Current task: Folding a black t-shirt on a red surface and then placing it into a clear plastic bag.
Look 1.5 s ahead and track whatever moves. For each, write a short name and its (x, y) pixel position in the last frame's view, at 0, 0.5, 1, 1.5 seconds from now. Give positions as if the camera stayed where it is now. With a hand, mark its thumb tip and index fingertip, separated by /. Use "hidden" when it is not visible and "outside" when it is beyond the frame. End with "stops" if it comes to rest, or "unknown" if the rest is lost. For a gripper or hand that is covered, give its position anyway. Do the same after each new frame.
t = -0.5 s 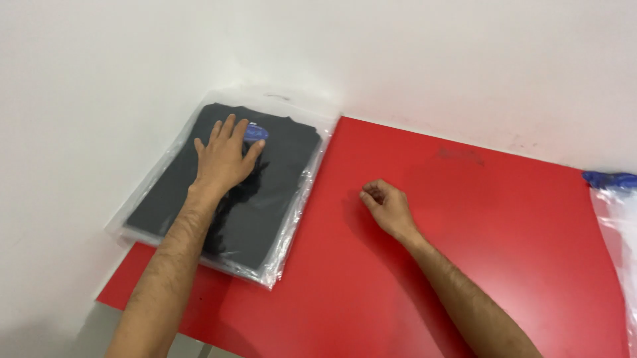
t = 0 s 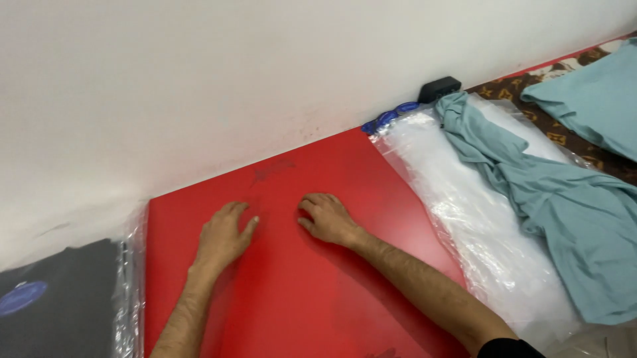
teal t-shirt: (552, 199) (589, 196) (611, 179) (467, 255)
left hand: (256, 220)/(247, 206) (411, 205)/(409, 193) (472, 197)/(464, 181) (390, 203)/(381, 187)
right hand: (300, 219)/(298, 208) (482, 170)/(491, 150) (521, 119)/(526, 115) (386, 164)/(378, 146)

